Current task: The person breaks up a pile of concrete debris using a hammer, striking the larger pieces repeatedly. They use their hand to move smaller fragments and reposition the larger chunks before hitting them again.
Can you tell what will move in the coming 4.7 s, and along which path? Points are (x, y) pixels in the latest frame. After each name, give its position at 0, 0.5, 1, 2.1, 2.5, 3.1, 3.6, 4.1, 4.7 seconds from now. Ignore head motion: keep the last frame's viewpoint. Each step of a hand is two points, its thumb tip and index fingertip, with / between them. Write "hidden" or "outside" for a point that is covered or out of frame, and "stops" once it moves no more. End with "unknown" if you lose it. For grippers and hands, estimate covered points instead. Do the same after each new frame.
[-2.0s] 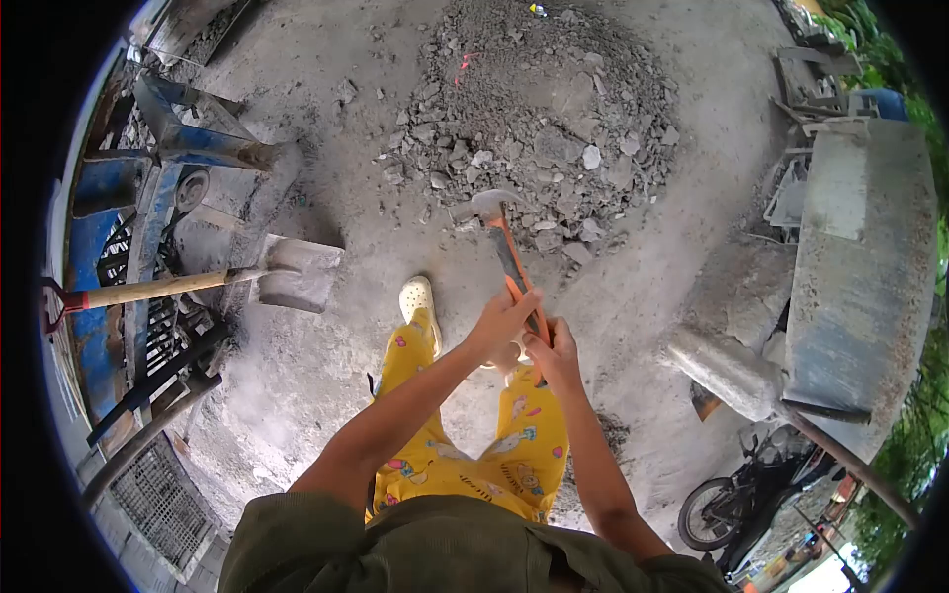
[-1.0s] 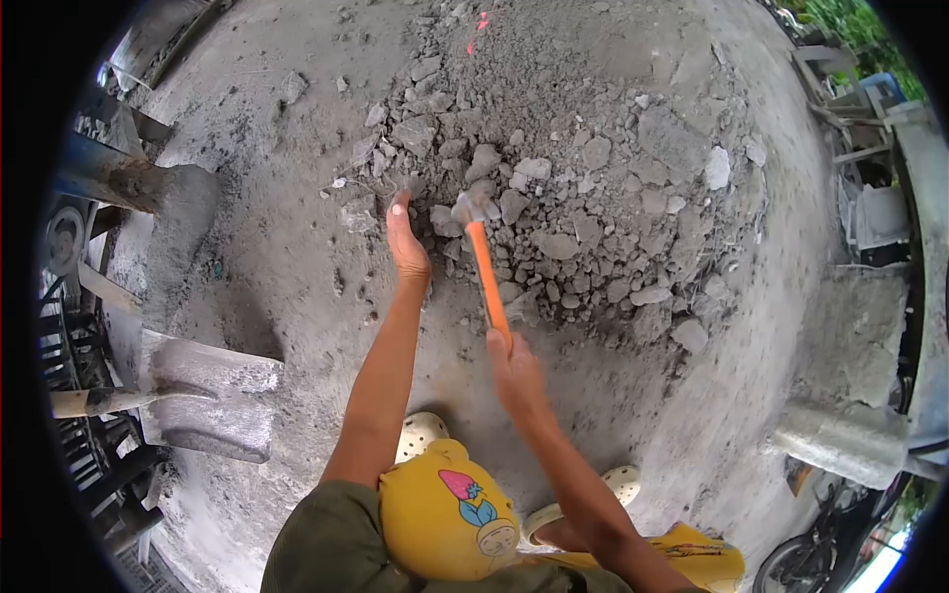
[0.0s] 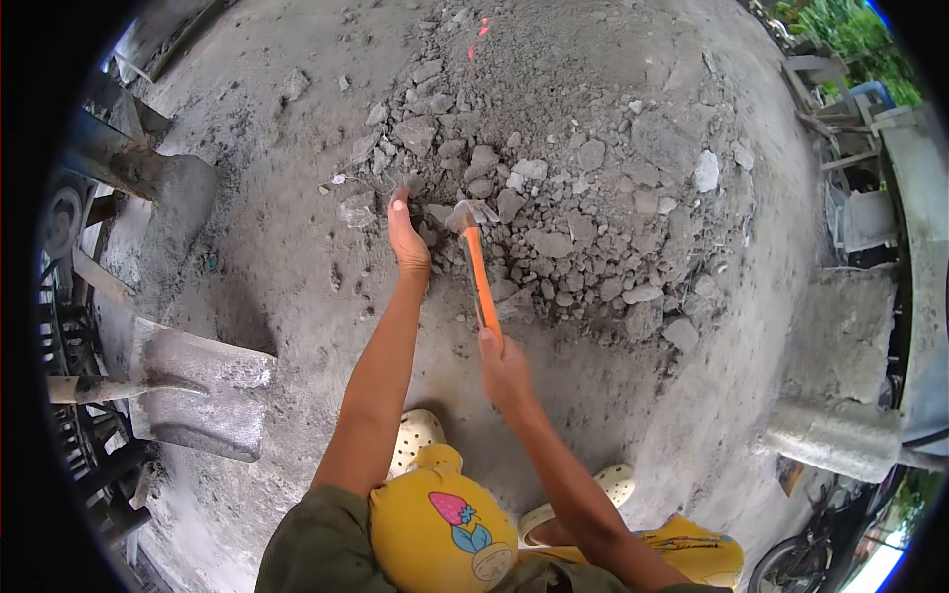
orange-handled claw hammer: (480, 277) (484, 260) (478, 264) (511, 267) (513, 243) (466, 260) (472, 288) (464, 305) (477, 253)
left hand: (398, 200)/(403, 185) (399, 197)/(403, 185) (396, 198)/(405, 185) (400, 198)/(410, 187) (404, 197)/(409, 185) (400, 197)/(411, 185) (385, 206)/(403, 189) (357, 242)/(374, 219) (368, 225)/(376, 205)
right hand: (484, 323)/(485, 339) (484, 312)/(482, 333) (487, 323)/(485, 344) (497, 332)/(496, 349) (502, 313)/(502, 322) (477, 301)/(477, 321) (479, 337)/(485, 352) (476, 354)/(480, 371) (482, 310)/(475, 333)

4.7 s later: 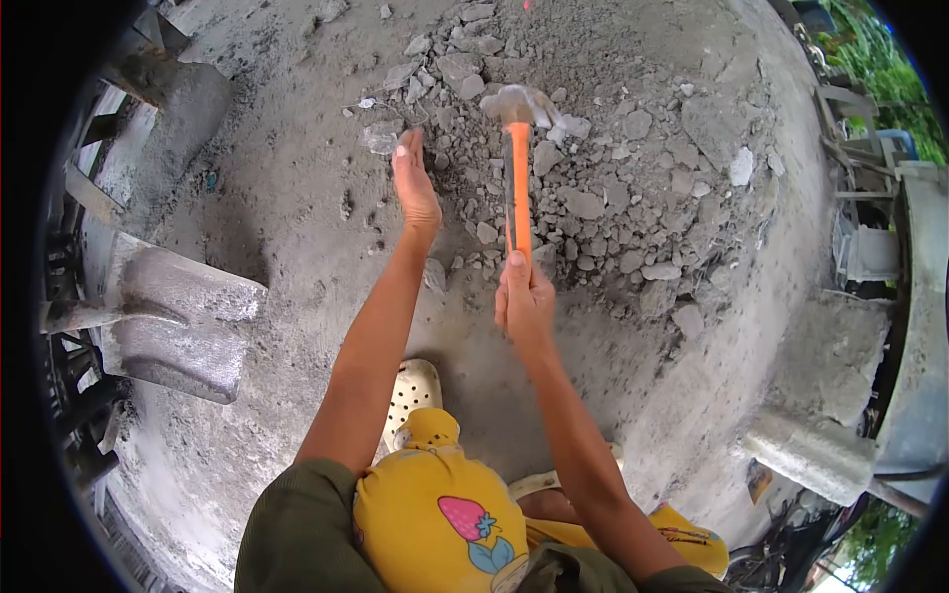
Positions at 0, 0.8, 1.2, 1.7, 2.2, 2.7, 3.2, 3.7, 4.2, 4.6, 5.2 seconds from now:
orange-handled claw hammer: (519, 193) (463, 222) (514, 282) (636, 225) (503, 204) (560, 194) (529, 220) (527, 241) (594, 179) (489, 190) (491, 206)
large gray concrete chunk: (381, 138) (381, 138) (381, 138) (381, 138) (381, 138) (381, 138) (381, 138) (384, 136) (459, 132) (448, 141) (448, 141)
small oblong concrete fragment: (433, 276) (433, 276) (431, 263) (481, 161) hidden hidden hidden hidden hidden hidden hidden
left hand: (397, 149)/(406, 132) (373, 194)/(371, 168) (434, 282)/(425, 249) (463, 189)/(447, 158) (456, 198)/(417, 160) (437, 168)/(424, 147) (414, 156)/(415, 138) (384, 156)/(364, 134) (442, 155)/(436, 123) (411, 171)/(379, 152) (385, 145)/(380, 138)
right hand: (516, 254)/(501, 278) (476, 277)/(483, 300) (530, 340)/(528, 362) (608, 313)/(569, 333) (506, 275)/(500, 292) (537, 275)/(525, 291) (515, 288)/(514, 303) (519, 291)/(520, 308) (589, 251)/(555, 282) (494, 231)/(492, 263) (493, 254)/(492, 280)

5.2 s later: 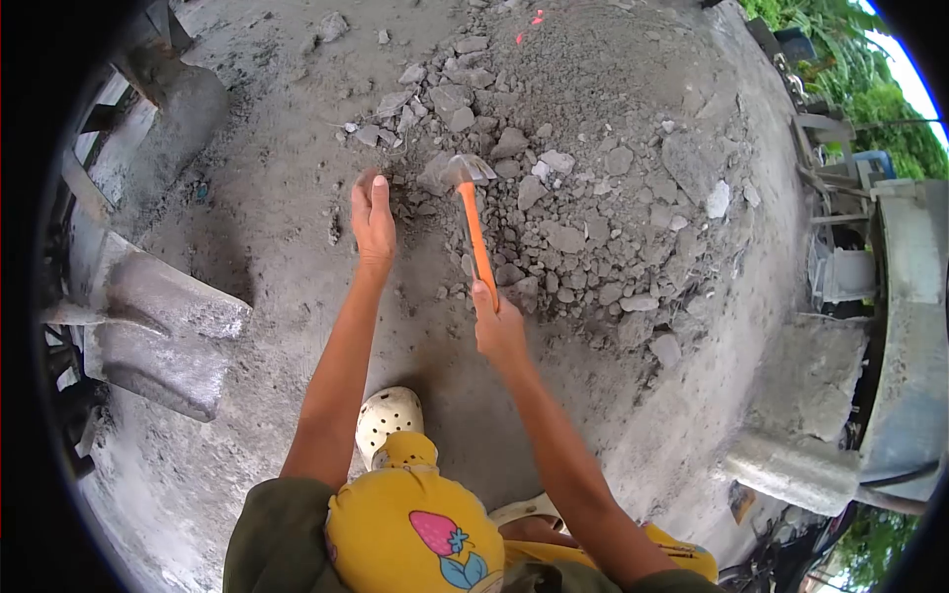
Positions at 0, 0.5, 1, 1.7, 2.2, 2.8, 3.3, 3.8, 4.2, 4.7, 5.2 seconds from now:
orange-handled claw hammer: (477, 237) (486, 219) (657, 128) (657, 116) (569, 124) (507, 188) (490, 230) (616, 153) (473, 220) (684, 168) (534, 152)
small gray concrete fragment: (366, 135) (366, 135) (366, 135) (366, 135) (366, 135) (366, 135) (370, 135) (445, 161) hidden hidden hidden
left hand: (378, 172)/(372, 165) (348, 173)/(350, 167) (405, 184)/(388, 172) (439, 227)/(390, 176) (380, 230)/(328, 209) (361, 177)/(338, 160) (368, 137)/(363, 122) (399, 169)/(400, 155) (348, 187)/(339, 179) (372, 185)/(377, 169) (391, 168)/(405, 155)
right hand: (478, 284)/(476, 309) (487, 278)/(488, 278) (581, 232)/(538, 232) (570, 225)/(531, 231) (579, 214)/(533, 254) (538, 253)/(511, 291) (499, 267)/(491, 304) (623, 256)/(559, 271) (476, 261)/(475, 296) (562, 244)/(515, 247) (529, 249)/(492, 281)

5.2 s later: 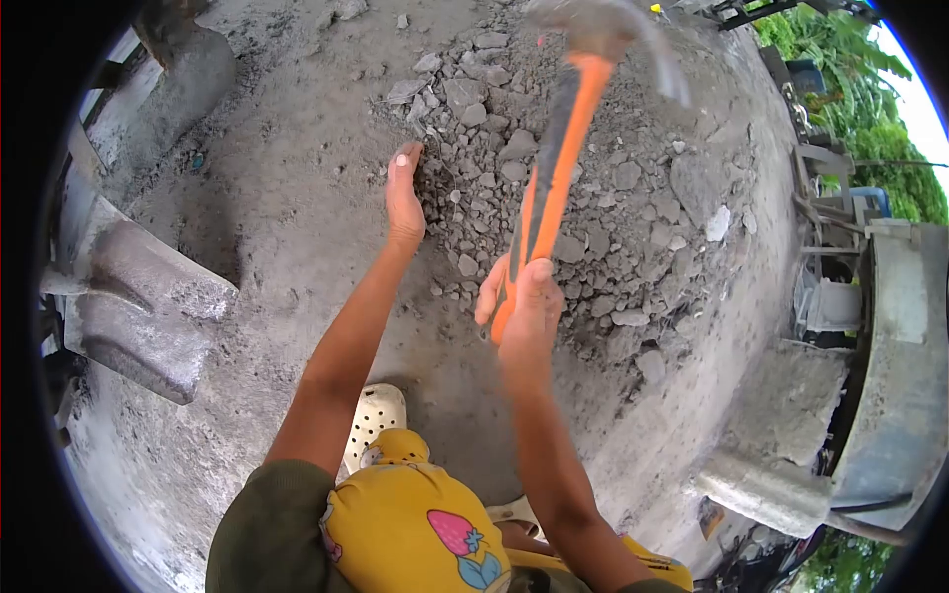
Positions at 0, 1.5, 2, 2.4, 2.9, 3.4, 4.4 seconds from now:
orange-handled claw hammer: (559, 160) (610, 204) (544, 202) (476, 282) (513, 274) (584, 195) (492, 260)
left hand: (398, 156)/(413, 144) (373, 167)/(381, 147) (396, 168)/(408, 141) (403, 205)/(398, 180) (396, 199)/(401, 174) (372, 167)/(375, 145) (421, 185)/(428, 165)
right hand: (545, 260)/(499, 288) (509, 282)/(491, 287) (530, 305)/(498, 326) (473, 334)/(468, 362) (493, 339)/(482, 354) (547, 286)/(504, 310) (493, 300)/(473, 334)

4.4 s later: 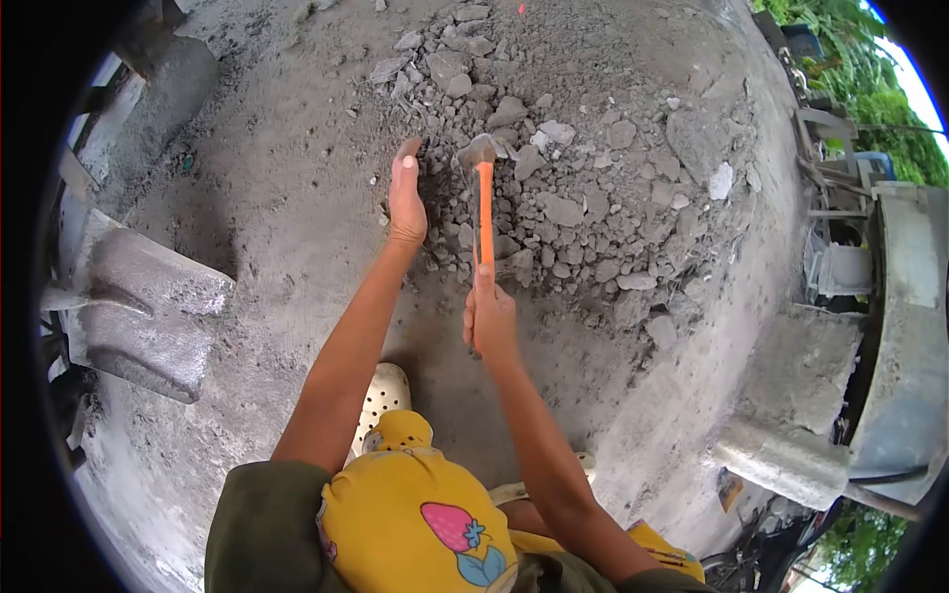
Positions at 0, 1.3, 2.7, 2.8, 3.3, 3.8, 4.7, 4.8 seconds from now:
orange-handled claw hammer: (485, 225) (483, 310) (528, 311) (557, 360) (539, 335) (523, 299) (550, 308) (496, 305)
left hand: (407, 155)/(414, 137) (421, 224)/(415, 195) (396, 237)/(404, 207) (395, 241)/(402, 211) (397, 255)/(404, 225) unknown
right hand: (489, 266)/(471, 304) (485, 359)/(482, 383) (519, 384)/(517, 388) (527, 405)/(525, 399) (539, 404)/(530, 401) (531, 359)/(512, 381) (527, 367)/(524, 371) (499, 352)/(501, 376)

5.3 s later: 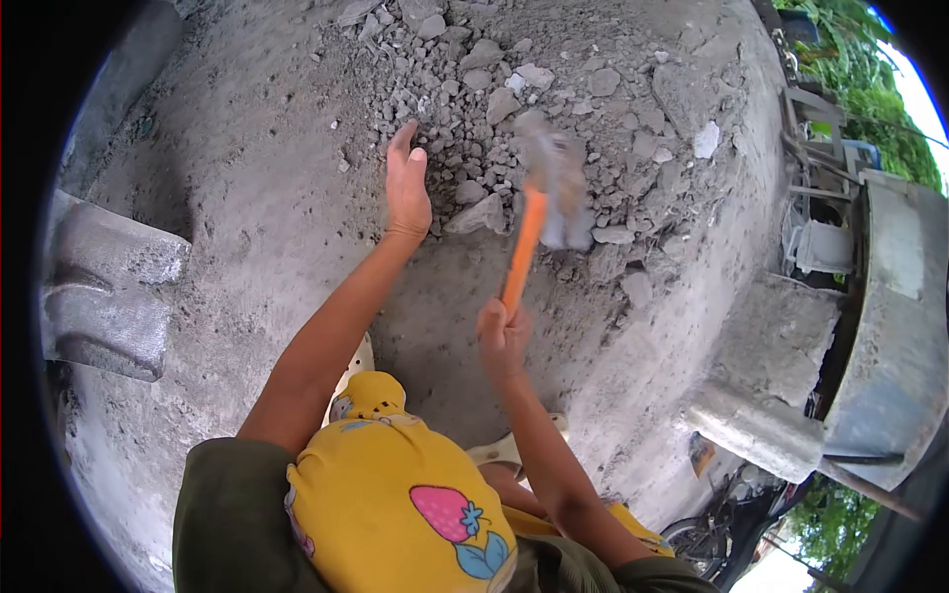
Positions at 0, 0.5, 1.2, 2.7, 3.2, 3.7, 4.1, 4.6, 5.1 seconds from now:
orange-handled claw hammer: (525, 240) (689, 255) (495, 206) (538, 171) (500, 110) (803, 27) (531, 67) (469, 81) hidden
left hand: (421, 146)/(412, 122) (444, 141)/(443, 117) (421, 121)/(421, 101) (427, 128)/(420, 103) (419, 85)/(401, 64) (402, 78)/(395, 66) (399, 81)/(394, 69) (399, 82)/(394, 70) (385, 81)/(382, 69)
right hand: (496, 304)/(485, 311) (601, 315)/(550, 288) (486, 273)/(470, 297) (561, 199)/(511, 236) (498, 145)/(485, 189) (784, 64)/(665, 49) (567, 91)/(516, 150) (477, 104)/(464, 155) unknown

